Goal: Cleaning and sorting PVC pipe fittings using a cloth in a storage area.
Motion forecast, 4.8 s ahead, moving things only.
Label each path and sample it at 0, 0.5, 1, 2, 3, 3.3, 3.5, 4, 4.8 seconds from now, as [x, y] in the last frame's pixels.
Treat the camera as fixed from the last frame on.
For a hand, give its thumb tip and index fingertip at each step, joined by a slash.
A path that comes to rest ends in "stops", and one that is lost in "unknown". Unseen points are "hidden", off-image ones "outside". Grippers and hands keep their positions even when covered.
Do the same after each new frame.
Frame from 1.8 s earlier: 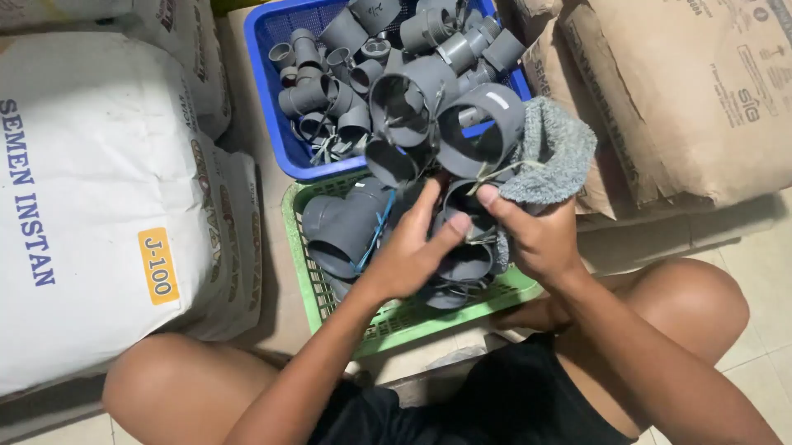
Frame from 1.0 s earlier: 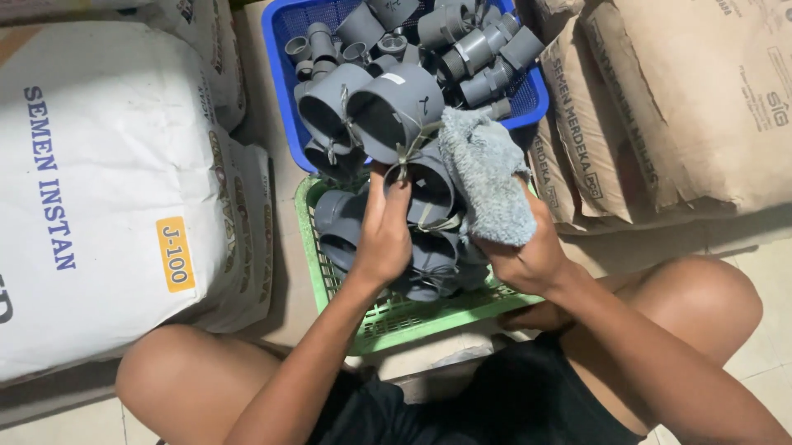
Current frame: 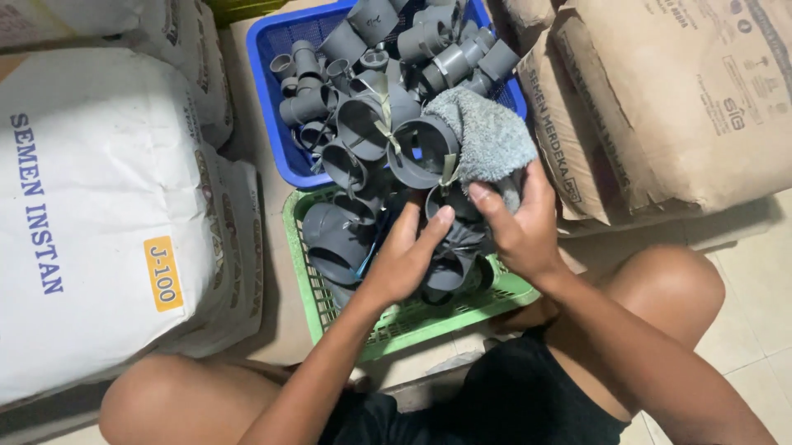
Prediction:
tied bundle of gray PVC pipe fittings: [415, 179] [438, 210] [401, 186] [403, 203] [390, 185] [481, 182] [504, 182] [441, 225] [380, 224]
light blue-gray cloth: [486, 138] [527, 155] [483, 196] [473, 190] [467, 224] [590, 185] [616, 179] [500, 216] [449, 228]
left hand: [449, 217]/[429, 189] [425, 230]/[416, 272] [422, 214]/[420, 245] [425, 242]/[434, 244] [398, 212]/[415, 222] [439, 228]/[451, 196] [430, 226]/[443, 203] [422, 267]/[425, 194] [319, 222]/[380, 177]
right hand: [468, 191]/[484, 149] [535, 180]/[532, 183] [470, 258]/[468, 176] [441, 235]/[448, 225] [439, 255]/[451, 191] [566, 215]/[579, 125] [559, 216]/[617, 120] [472, 253]/[504, 141] [422, 289]/[411, 262]

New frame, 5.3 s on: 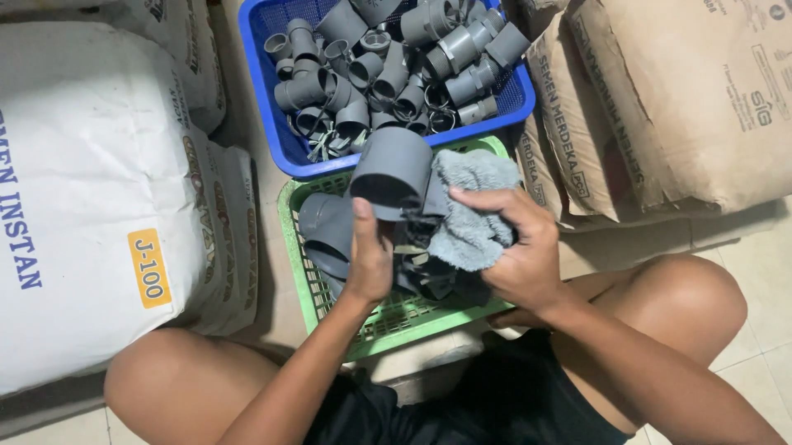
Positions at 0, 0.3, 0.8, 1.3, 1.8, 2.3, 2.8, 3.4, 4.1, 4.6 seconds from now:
tied bundle of gray PVC pipe fittings: [408, 210] [419, 209] [348, 194] [397, 198] [441, 195] [422, 216] [430, 218] [466, 204] [466, 188] [452, 197]
light blue-gray cloth: [474, 208] [498, 193] [433, 221] [457, 216] [485, 218] [472, 211] [497, 211] [375, 171] [432, 226] [393, 200]
left hand: [364, 193]/[398, 173] [444, 242]/[438, 212] [322, 181]/[326, 166] [406, 206]/[405, 191] [396, 216]/[419, 208] [402, 208]/[421, 204] [375, 187]/[391, 187] [345, 160]/[360, 153] [437, 217]/[412, 180] [391, 189]/[412, 173]
right hand: [438, 232]/[450, 190] [455, 225]/[489, 162] [434, 267]/[417, 204] [446, 249]/[447, 176] [490, 195]/[482, 151] [468, 184]/[442, 145] [495, 171]/[470, 143] [482, 183]/[514, 155] [514, 135]/[514, 140] [475, 157]/[482, 131]

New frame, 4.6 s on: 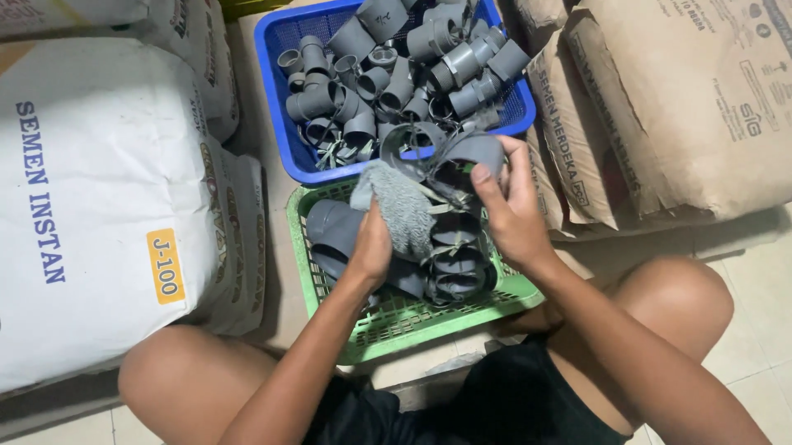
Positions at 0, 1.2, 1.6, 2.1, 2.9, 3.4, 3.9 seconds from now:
tied bundle of gray PVC pipe fittings: [452, 204] [477, 186] [429, 203] [446, 191] [568, 137] [525, 125] [406, 172]
light blue-gray cloth: [396, 208] [424, 227] [366, 214] [391, 213] [464, 275] [402, 232] [402, 238]
left hand: [394, 197]/[415, 182] [439, 249]/[459, 229] [407, 222]/[423, 223] [410, 238]/[424, 222] [489, 278]/[481, 319] [341, 191]/[364, 180] [350, 191]/[382, 168]
right hand: [472, 165]/[480, 142] [530, 163]/[485, 146] [433, 228]/[434, 157] [435, 208]/[426, 177] [701, 124]/[734, 84] [569, 137]/[527, 152] [424, 196]/[424, 127]

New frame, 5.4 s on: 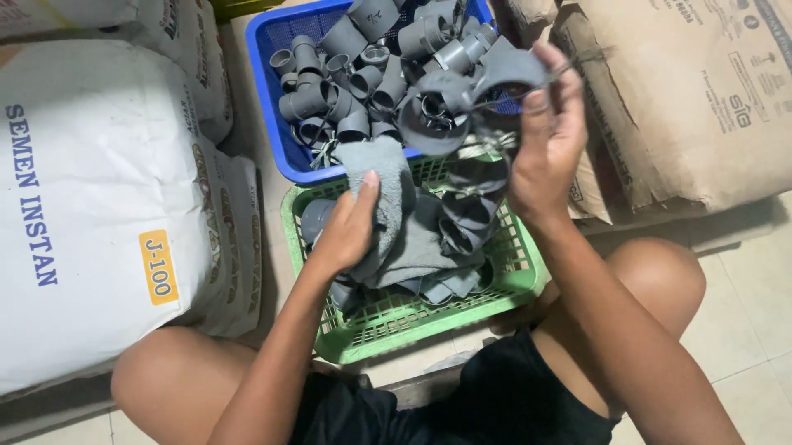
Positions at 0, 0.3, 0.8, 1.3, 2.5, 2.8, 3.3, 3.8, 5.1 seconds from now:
tied bundle of gray PVC pipe fittings: [470, 142] [537, 121] [505, 120] [460, 133] [461, 144] [448, 157] [420, 201] [413, 208] [537, 125]
light blue-gray cloth: [390, 216] [399, 272] [459, 250] [401, 220] [366, 200] [362, 177] [343, 166] [343, 167] [409, 263]
left hand: [369, 180]/[373, 221] [418, 239]/[389, 277] [392, 213]/[432, 200] [341, 184]/[378, 163] [360, 185]/[384, 181] [366, 183]/[391, 172] [347, 174]/[364, 152] [323, 173]/[345, 149] [388, 188]/[445, 203]
right hand: [532, 94]/[536, 47] [677, 73]/[655, 29] [632, 88]/[614, 40] [598, 81]/[575, 36] [521, 117]/[539, 69] [492, 115]/[528, 80] [427, 172]/[460, 95] [412, 190]/[432, 110] [651, 75]/[593, 50]

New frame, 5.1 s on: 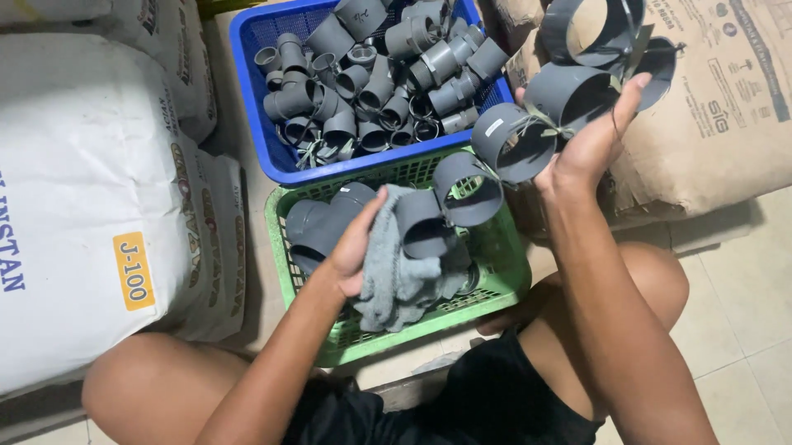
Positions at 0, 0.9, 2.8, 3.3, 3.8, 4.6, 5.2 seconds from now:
tied bundle of gray PVC pipe fittings: [532, 130] [434, 154] [451, 183] [452, 169] [446, 187] [490, 193] [429, 206]
light blue-gray cloth: [402, 266] [377, 241] [387, 227] [389, 202] [381, 230] [405, 232] [384, 212]
left hand: [382, 189]/[439, 206] [356, 182]/[369, 176] unknown
right hand: [646, 83]/[588, 56] [463, 133]/[492, 71] [453, 144]/[467, 119] [472, 134]/[481, 94] [459, 153]/[461, 114] [509, 153]/[510, 129] [417, 198]/[469, 131]

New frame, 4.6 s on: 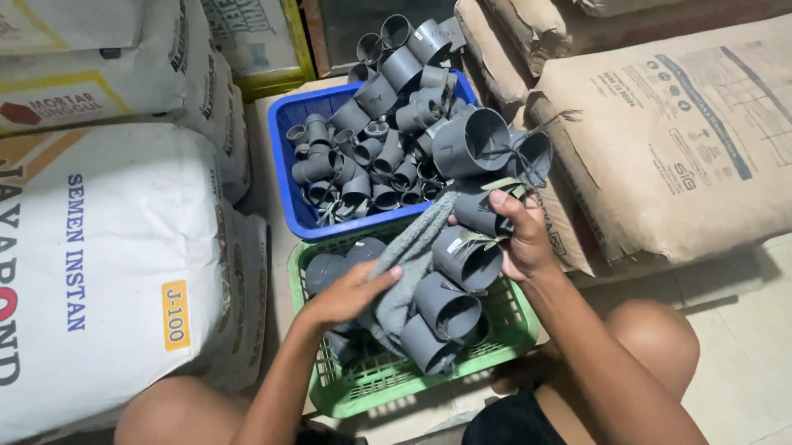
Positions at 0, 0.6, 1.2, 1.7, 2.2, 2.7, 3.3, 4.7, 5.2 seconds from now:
tied bundle of gray PVC pipe fittings: [473, 229] [425, 242] [400, 241] [431, 230] [419, 239] [395, 252] [408, 257] [413, 250] [438, 225]
light blue-gray cloth: [406, 266] [388, 249] [370, 253] [369, 249] [374, 240] [338, 240] [339, 240] [356, 218] [378, 224]
left hand: [394, 275]/[408, 273] [411, 269]/[401, 251] [373, 247]/[386, 243] [379, 254]/[388, 238] [386, 251]/[388, 236] [357, 227]/[355, 217] [368, 236]/[369, 234] [346, 208]/[341, 188] [386, 279]/[396, 238]
right hand: [484, 195]/[487, 177] [413, 234]/[455, 179] [402, 273]/[426, 208] [451, 207]/[451, 183] [419, 224]/[435, 203] [405, 266]/[412, 228] [411, 280]/[407, 217] [416, 286]/[418, 235] [437, 228]/[450, 184]

